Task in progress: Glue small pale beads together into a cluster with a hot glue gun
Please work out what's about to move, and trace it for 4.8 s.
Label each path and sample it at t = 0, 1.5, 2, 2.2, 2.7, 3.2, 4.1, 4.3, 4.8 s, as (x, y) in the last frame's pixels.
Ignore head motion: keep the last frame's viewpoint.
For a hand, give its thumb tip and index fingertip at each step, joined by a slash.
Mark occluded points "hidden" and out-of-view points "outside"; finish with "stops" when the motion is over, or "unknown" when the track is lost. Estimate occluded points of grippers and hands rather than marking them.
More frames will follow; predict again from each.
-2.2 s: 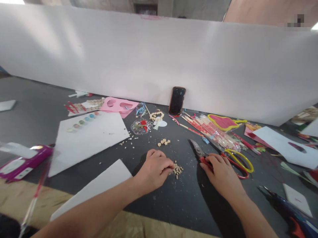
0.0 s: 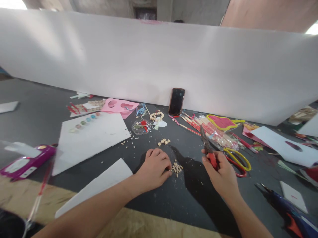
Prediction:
red-handled pruning shears: (210, 153) (205, 155) (204, 157) (203, 159) (188, 168) (191, 167) stops
left hand: (172, 171)/(170, 171) (173, 173)/(178, 174) (175, 173)/(177, 176) (173, 161)/(175, 164) (168, 150)/(166, 145) (167, 149)/(168, 144) (167, 150)/(167, 148) (167, 150)/(167, 148) (170, 153)/(170, 151)
right hand: (205, 157)/(205, 153) (201, 159)/(201, 154) (199, 160)/(200, 155) (198, 163)/(198, 157) (191, 172)/(188, 171) (191, 170)/(189, 169) stops

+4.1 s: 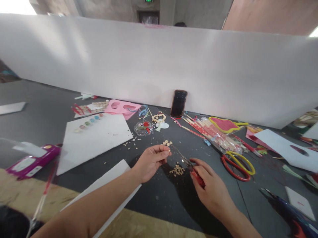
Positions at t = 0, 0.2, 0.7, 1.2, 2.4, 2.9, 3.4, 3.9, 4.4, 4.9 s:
red-handled pruning shears: (192, 170) (192, 170) (193, 169) (196, 169) (205, 160) (206, 161) (203, 161) (201, 163) stops
left hand: (170, 152)/(169, 151) (170, 152)/(169, 151) (172, 155)/(173, 154) (173, 158)/(172, 156) (174, 160)/(175, 157) (174, 159)/(175, 157) (169, 169)/(182, 169) (170, 172)/(179, 173) (175, 175)/(177, 175) (168, 169)/(175, 173)
right hand: (194, 173)/(191, 173) (194, 173)/(191, 172) (193, 173)/(191, 172) (195, 171)/(192, 171) (203, 163)/(204, 162) (203, 163)/(202, 159) (200, 165)/(200, 161) (199, 166)/(199, 163) stops

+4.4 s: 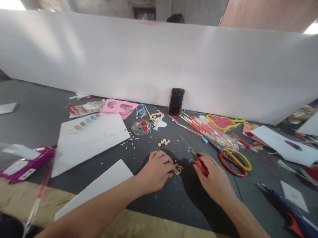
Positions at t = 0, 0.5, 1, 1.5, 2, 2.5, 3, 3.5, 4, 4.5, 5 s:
left hand: (173, 173)/(175, 173) (167, 168)/(174, 171) (161, 168)/(176, 166) (163, 169)/(179, 170) (167, 169)/(180, 167) (174, 171)/(180, 167) (176, 169)/(180, 170) (182, 169)/(178, 172) (172, 141)/(172, 147) (180, 168)/(185, 167) (171, 162)/(178, 163)

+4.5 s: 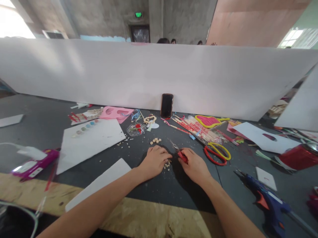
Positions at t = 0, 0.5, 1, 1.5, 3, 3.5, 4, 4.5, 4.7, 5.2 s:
red-handled pruning shears: (179, 153) (179, 152) (178, 152) (177, 153) (173, 154) (172, 154) (169, 154) (167, 157) (168, 156) (190, 145)
left hand: (167, 159)/(172, 159) (160, 156)/(166, 157) (158, 157)/(162, 160) (157, 159)/(158, 163) (157, 143)/(155, 142) (156, 142)/(155, 141) (156, 141)/(154, 140) (156, 142)/(155, 141) (157, 142)/(155, 141) (158, 143)/(159, 142)
right hand: (182, 158)/(179, 155) (181, 158)/(179, 155) (181, 158)/(179, 155) (180, 158)/(178, 155) (179, 160)/(175, 159) (178, 160)/(176, 161) (177, 161)/(174, 162) (173, 165)/(172, 167) (173, 166)/(170, 163) (192, 153)/(192, 152)

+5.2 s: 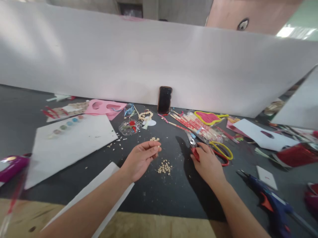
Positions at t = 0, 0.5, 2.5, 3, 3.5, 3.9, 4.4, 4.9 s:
red-handled pruning shears: (194, 147) (195, 146) hidden (279, 167) (281, 167) stops
red and yellow scissors: (217, 149) (217, 149) (217, 149) (217, 149) (217, 149) (216, 152) (225, 154) (212, 157)
small pale wooden bead: (160, 145) (160, 149) (163, 154) stops
left hand: (159, 147)/(160, 145) (160, 149)/(159, 147) (163, 156)/(163, 152) stops

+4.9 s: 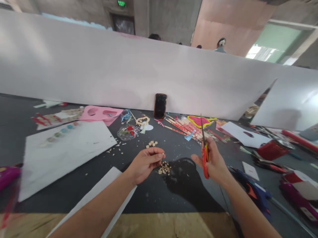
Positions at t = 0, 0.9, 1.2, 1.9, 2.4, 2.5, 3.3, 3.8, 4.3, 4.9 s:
red and yellow scissors: (205, 151) (179, 163) (178, 164) (186, 158) (188, 157) (188, 157) (187, 158) (186, 159) (187, 159) (181, 164)
left hand: (164, 155)/(163, 153) (166, 157)/(163, 152) (166, 157)/(163, 153) (165, 156)/(164, 153) (162, 167)/(166, 170) (162, 165)/(167, 170) (169, 171)/(173, 166) (167, 169)/(170, 173) (164, 160)/(169, 160) (162, 153)/(160, 152)
right hand: (194, 154)/(201, 137) (176, 170)/(176, 155) (176, 170)/(176, 155) (183, 161)/(184, 151) (183, 159)/(184, 151) (183, 159)/(184, 151) (182, 160)/(183, 152) (182, 161)/(182, 153) (182, 161)/(183, 152) (177, 171)/(178, 158)

